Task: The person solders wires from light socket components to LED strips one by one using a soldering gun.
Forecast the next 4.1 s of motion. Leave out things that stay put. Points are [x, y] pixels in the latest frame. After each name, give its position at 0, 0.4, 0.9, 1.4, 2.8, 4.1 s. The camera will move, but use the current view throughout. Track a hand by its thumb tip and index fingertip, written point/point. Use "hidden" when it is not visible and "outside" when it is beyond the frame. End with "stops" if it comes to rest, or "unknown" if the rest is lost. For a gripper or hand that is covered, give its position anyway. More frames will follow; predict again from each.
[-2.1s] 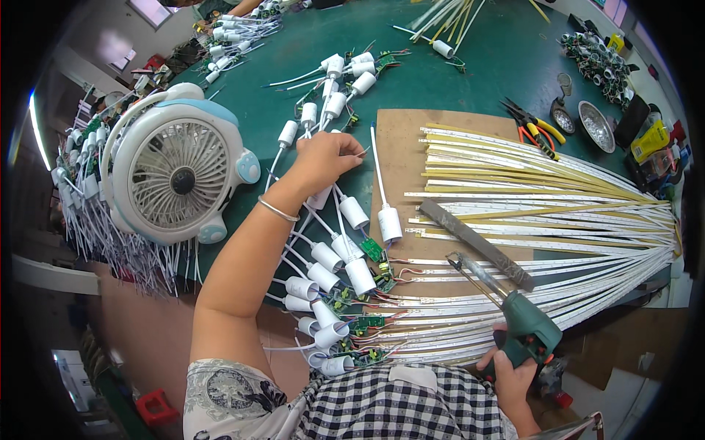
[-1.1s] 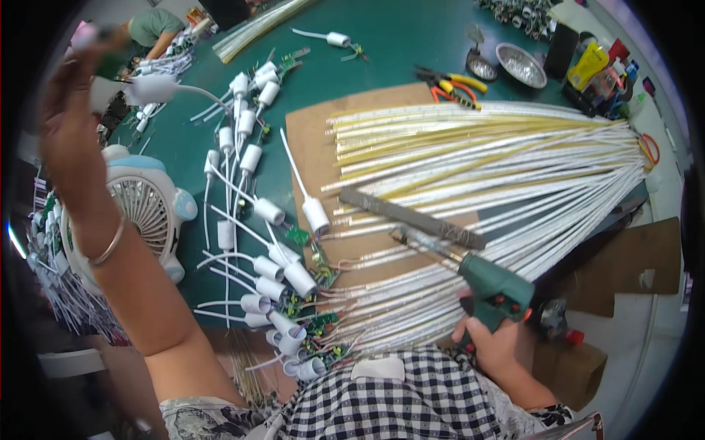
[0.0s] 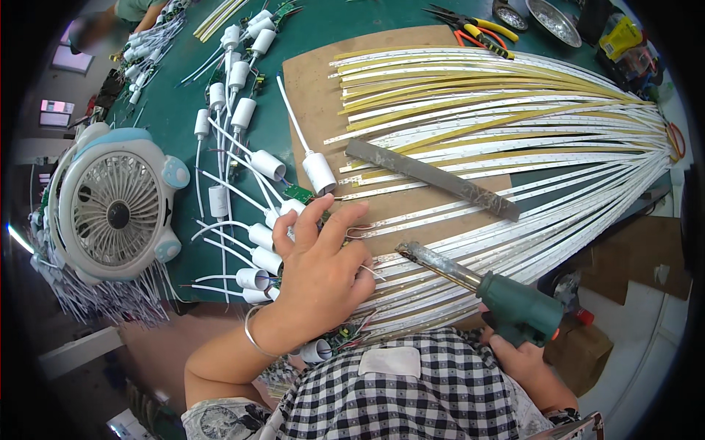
green soldering gun: [515, 304] [504, 310] [502, 315] [504, 317] [521, 309] [524, 318]
right hand: [490, 343]/[495, 300] [479, 342]/[475, 321] [477, 346]/[475, 320] [479, 345]/[476, 322] [488, 344]/[487, 304] [490, 348]/[488, 323]

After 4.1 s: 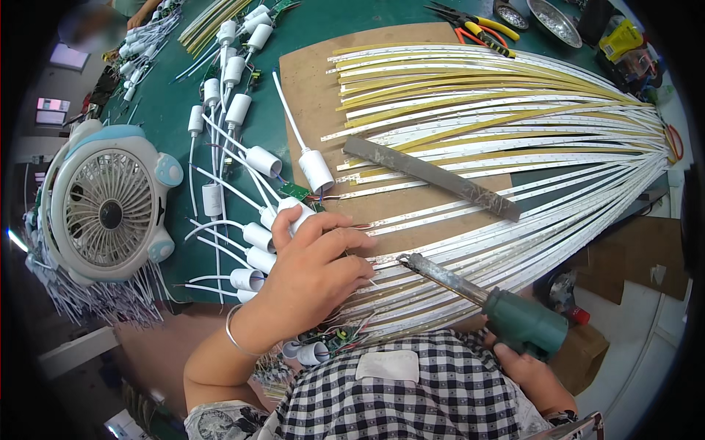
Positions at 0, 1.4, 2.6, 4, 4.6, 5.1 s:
green soldering gun: [522, 318] [504, 314] [555, 287] [525, 176] [585, 252] [585, 266]
white LED strip: [410, 185] [410, 185] [410, 185] [410, 185] [410, 185] [417, 206]
left hand: [356, 282]/[362, 277] [362, 264]/[364, 259] [362, 264]/[363, 260] [475, 350]/[475, 238] [317, 203]/[319, 172] [332, 255]/[329, 233]
right hand: [488, 348]/[486, 323] [477, 343]/[474, 319] [523, 325]/[530, 277] [557, 297]/[557, 260] [552, 295]/[562, 250] [549, 306]/[553, 266]

